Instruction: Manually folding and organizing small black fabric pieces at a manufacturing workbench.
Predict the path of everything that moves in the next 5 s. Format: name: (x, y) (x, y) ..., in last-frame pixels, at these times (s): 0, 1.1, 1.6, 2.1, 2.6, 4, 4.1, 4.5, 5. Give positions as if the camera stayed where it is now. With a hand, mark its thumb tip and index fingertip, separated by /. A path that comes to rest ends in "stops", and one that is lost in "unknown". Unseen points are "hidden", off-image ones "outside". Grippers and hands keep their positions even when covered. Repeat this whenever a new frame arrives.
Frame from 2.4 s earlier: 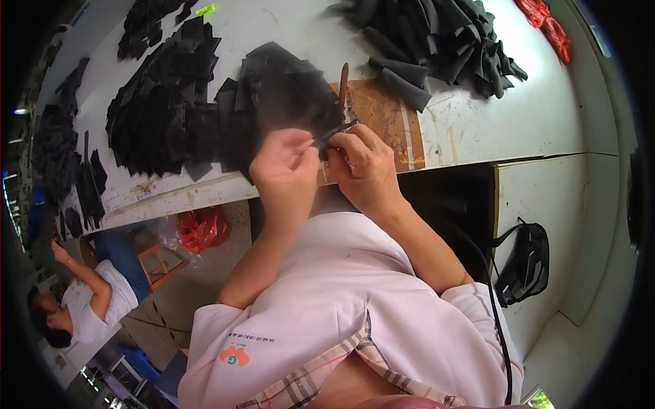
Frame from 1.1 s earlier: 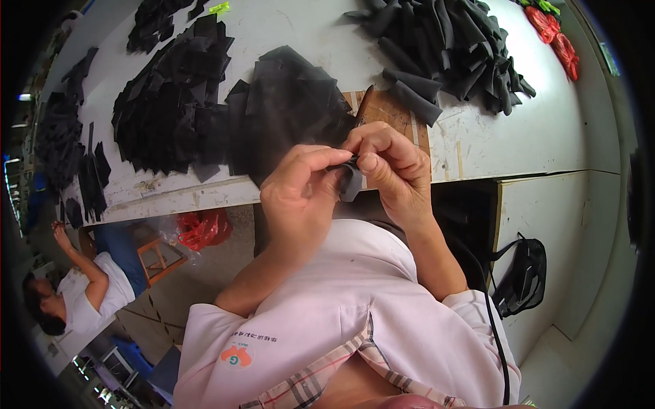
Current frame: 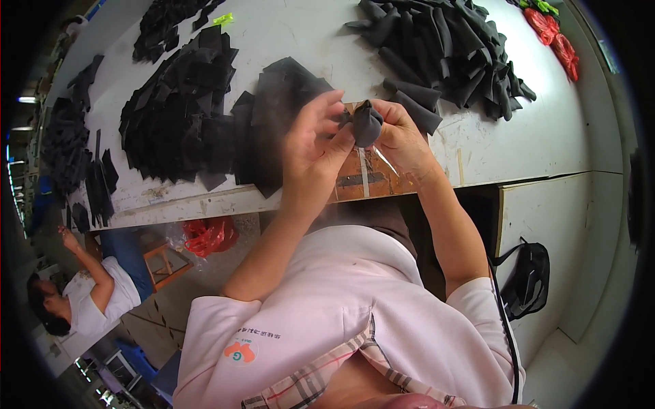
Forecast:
small black fabric piece: (366, 124) (374, 122) (374, 123) (357, 113) (342, 121) hidden hidden hidden hidden
small black fabric piece: hidden hidden hidden hidden hidden hidden hidden (303, 170) (348, 185)
left hand: (353, 123)/(345, 104) (388, 135)/(386, 127) (371, 122)/(380, 110) (327, 90)/(338, 88) (305, 101)/(317, 102) (288, 149)/(283, 146) (280, 143)/(269, 142) (283, 179)/(277, 154) (331, 216)/(330, 185)
right hand: (362, 108)/(356, 131) (366, 140)/(371, 142) (356, 143)/(356, 144) (355, 144)/(373, 144) (346, 145)/(363, 146) (358, 178)/(357, 196) (351, 182)/(353, 196) (348, 199)/(344, 163) (361, 174)/(357, 177)

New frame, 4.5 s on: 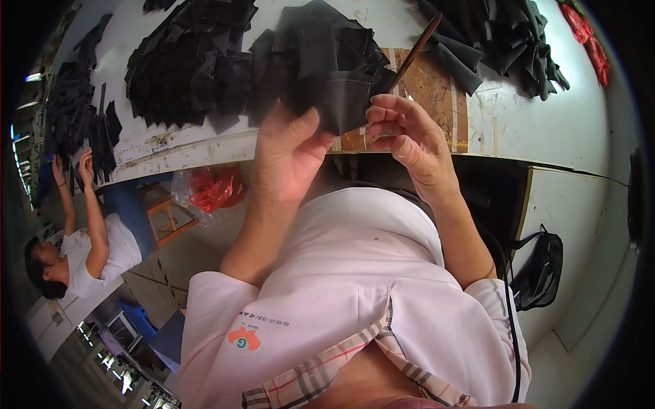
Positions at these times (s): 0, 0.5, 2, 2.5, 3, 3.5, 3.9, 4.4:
small black fabric piece: (336, 102) (385, 128) (367, 114) (361, 124) (363, 162) (418, 68) (397, 51) (421, 48)
left hand: (310, 110)/(304, 82) (361, 163)/(362, 127) (367, 124)/(364, 122) (349, 117)/(347, 97) (363, 164)/(384, 117) (390, 48)/(400, 27) (370, 38)/(390, 33) (405, 48)/(407, 25)
right hand: (390, 140)/(382, 102) (403, 115)/(396, 119) (369, 127)/(376, 113) (379, 120)/(379, 127) (392, 126)/(383, 141) (445, 47)/(437, 67) (414, 43)/(410, 73) (424, 49)/(419, 58)

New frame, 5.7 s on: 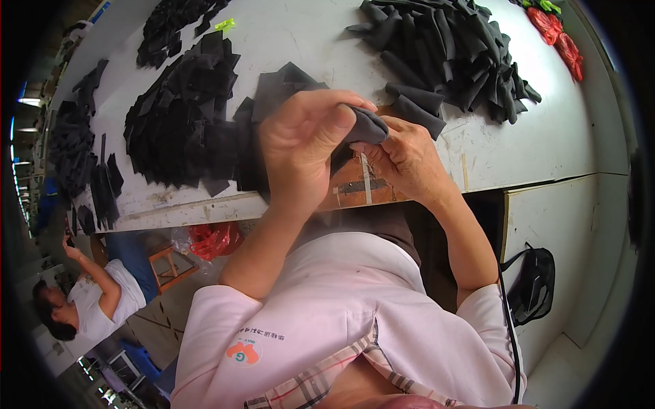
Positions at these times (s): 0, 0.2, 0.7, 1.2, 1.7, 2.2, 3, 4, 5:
small black fabric piece: (364, 126) (348, 125) (341, 126) (359, 121) hidden hidden hidden hidden hidden
small black fabric piece: hidden hidden hidden hidden hidden hidden (285, 146) (306, 185) (339, 203)
left hand: (347, 116)/(354, 103) (311, 113)/(320, 101) (301, 111)/(311, 100) (306, 116)/(308, 114) (281, 116)/(271, 119) (284, 131)/(277, 135) (269, 151)/(268, 151) (303, 187)/(298, 187) (325, 216)/(324, 176)
right hand: (358, 147)/(372, 142) (355, 149)/(372, 150) (355, 147)/(373, 148) (361, 146)/(373, 147) (392, 127)/(375, 147) (341, 173)/(343, 187) (290, 131)/(300, 125) (310, 186)/(312, 179) (351, 193)/(348, 193)

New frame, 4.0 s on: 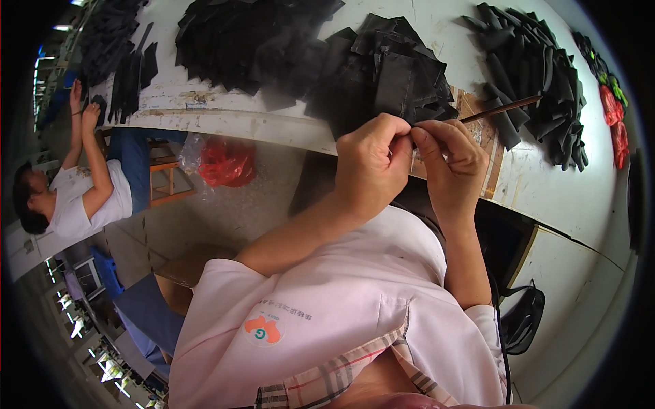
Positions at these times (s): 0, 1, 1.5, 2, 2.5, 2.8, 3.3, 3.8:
small black fabric piece: (411, 133) (443, 165) (476, 144) (508, 89) (484, 92) (493, 109) (489, 79) (504, 104)
left hand: (406, 134)/(405, 131) (426, 172)/(439, 132) (464, 128)/(474, 121) (497, 65)/(520, 67) (462, 74)/(466, 73) (488, 109)/(480, 88) (481, 80)/(487, 66) (509, 117)/(509, 107)
right hand: (415, 136)/(421, 129) (461, 160)/(452, 159) (490, 146)/(485, 155) (531, 87)/(516, 107) (498, 90)/(484, 104) (493, 98)/(478, 110) (485, 113)/(497, 109) (471, 122)/(474, 128)

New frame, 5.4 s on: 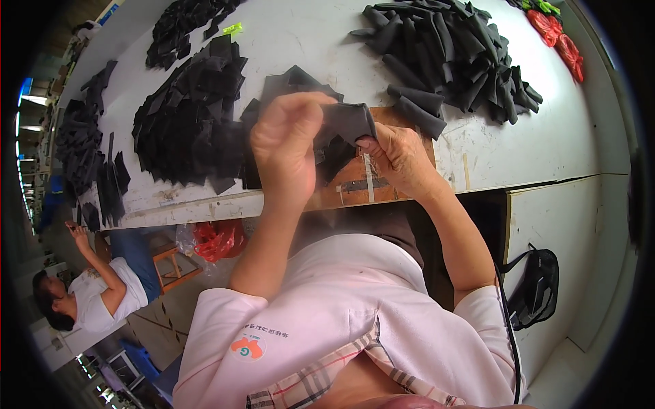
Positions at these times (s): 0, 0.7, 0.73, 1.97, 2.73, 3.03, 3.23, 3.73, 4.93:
small black fabric piece: (348, 121) (359, 118) (361, 118) hidden hidden hidden hidden hidden hidden
heap of dark gray fabric tubes: (450, 61) (450, 61) (450, 61) (447, 50) (480, 46) stops
left hand: (315, 108)/(318, 96) (357, 120)/(344, 113) (358, 116)/(347, 110) (294, 178)/(291, 171) (356, 192)/(363, 198) (364, 202)/(374, 192) (371, 254)/(383, 233) (389, 247)/(382, 240) (380, 248)/(377, 234)
right hand: (358, 144)/(376, 148) (361, 143)/(379, 142) (360, 143)/(379, 142) (411, 90)/(406, 75) (423, 160)/(418, 175) (376, 206)/(363, 219) (370, 268)/(353, 242) (363, 255)/(387, 257) (349, 260)/(365, 258)

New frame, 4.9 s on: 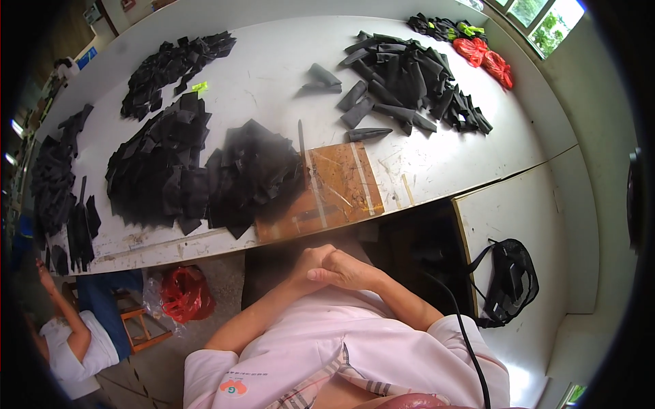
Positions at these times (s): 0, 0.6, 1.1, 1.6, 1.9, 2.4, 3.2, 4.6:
left hand: (340, 271)/(335, 260) (340, 273)/(337, 265) (338, 281)/(338, 244) (345, 304)/(343, 289) (353, 310)/(348, 302) (344, 290)/(337, 306) (320, 267)/(325, 286) (309, 240)/(318, 259)
right hand: (310, 275)/(327, 280) (309, 277)/(329, 284) (310, 268)/(319, 266) (324, 284)/(315, 254) (324, 295)/(307, 254) (320, 298)/(300, 248) (306, 276)/(284, 247) (289, 248)/(288, 224)

